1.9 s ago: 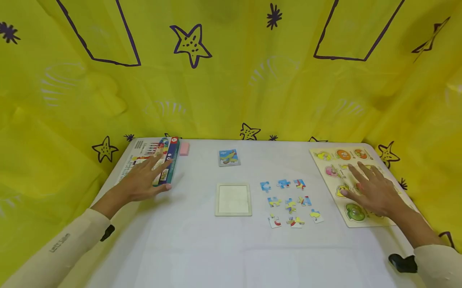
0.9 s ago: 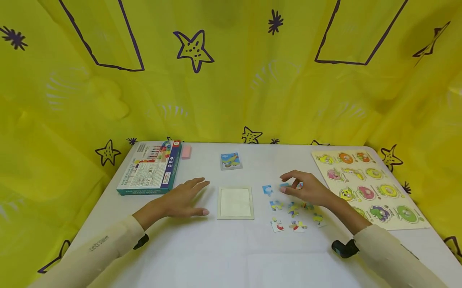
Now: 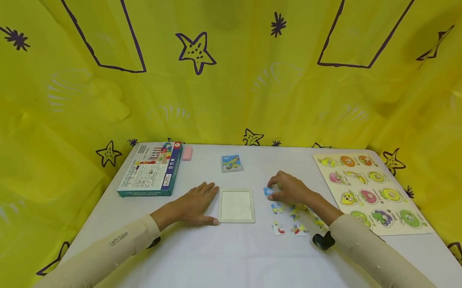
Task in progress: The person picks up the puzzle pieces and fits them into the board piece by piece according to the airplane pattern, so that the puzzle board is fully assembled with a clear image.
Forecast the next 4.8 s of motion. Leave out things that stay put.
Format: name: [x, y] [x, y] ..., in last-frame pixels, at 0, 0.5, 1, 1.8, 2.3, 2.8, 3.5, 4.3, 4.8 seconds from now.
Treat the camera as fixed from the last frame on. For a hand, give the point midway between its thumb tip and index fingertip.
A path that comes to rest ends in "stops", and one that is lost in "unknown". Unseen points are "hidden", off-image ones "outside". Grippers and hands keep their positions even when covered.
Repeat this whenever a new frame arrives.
blue sky corner puzzle piece: [269, 192] [267, 191] [263, 192] [249, 196] [239, 197] [235, 198] [229, 196] stops
right hand: [271, 194] [272, 193] [266, 191] [252, 194] [244, 195] [240, 199] [233, 197] stops

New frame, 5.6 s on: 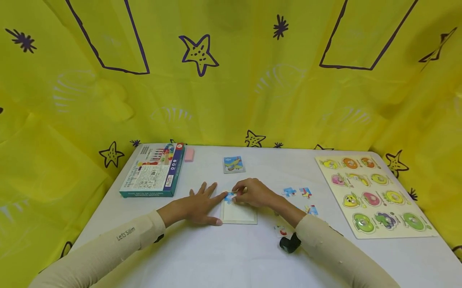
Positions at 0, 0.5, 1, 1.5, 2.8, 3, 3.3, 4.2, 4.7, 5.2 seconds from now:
blue edge puzzle piece: [289, 192] [290, 192] [290, 192] [290, 192] [289, 192] [289, 191] [287, 190] [281, 188] [274, 191] [267, 194]
right hand: [236, 197] [256, 190] [280, 187] [293, 192] [295, 194] [295, 195] [293, 195] [284, 190] [277, 192] [271, 195]

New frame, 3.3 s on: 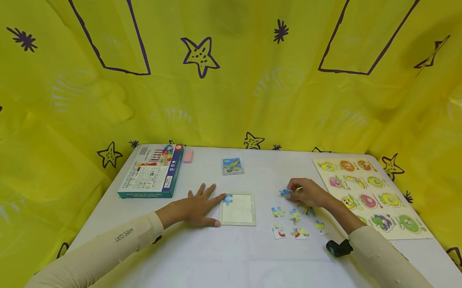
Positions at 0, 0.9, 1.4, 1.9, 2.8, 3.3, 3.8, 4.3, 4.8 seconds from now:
blue edge puzzle piece: [286, 192] [280, 190] [273, 192] [266, 195] [251, 197] [243, 197] [237, 197] stops
right hand: [291, 196] [282, 191] [276, 193] [270, 196] [255, 198] [248, 198] [241, 199] stops

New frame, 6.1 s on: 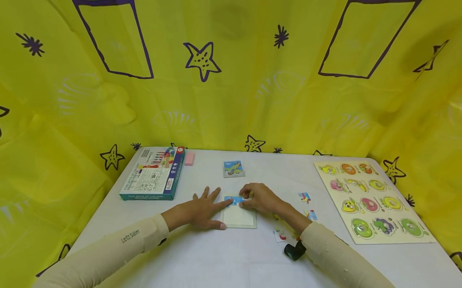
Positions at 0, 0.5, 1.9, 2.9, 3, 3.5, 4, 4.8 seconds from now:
blue and red corner puzzle piece: [305, 198] [305, 198] [305, 196] [304, 195] [303, 195] [296, 196] [290, 197] [276, 200]
right hand: [243, 201] [260, 195] [308, 198] [306, 195] [306, 195] [299, 196] [294, 200] [280, 203]

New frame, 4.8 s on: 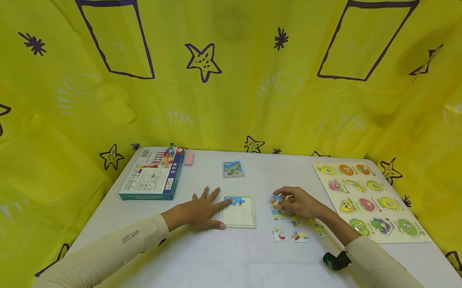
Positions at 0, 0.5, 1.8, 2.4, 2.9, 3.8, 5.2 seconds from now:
blue and red corner puzzle piece: [276, 200] [266, 201] [247, 201] stops
right hand: [279, 203] [268, 203] [249, 204] [249, 203] [248, 202] [266, 205] [285, 216]

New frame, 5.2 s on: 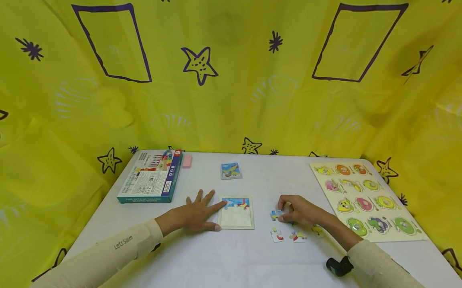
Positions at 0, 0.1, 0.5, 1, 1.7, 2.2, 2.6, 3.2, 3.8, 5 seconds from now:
blue and yellow edge puzzle piece: [276, 215] [276, 215] [274, 215] [270, 212] [262, 212] [257, 214] [253, 215] [240, 214] [232, 213] [227, 212]
right hand: [283, 216] [283, 216] [280, 218] [275, 215] [266, 212] [261, 216] [258, 217] [245, 215] [236, 214] [232, 213]

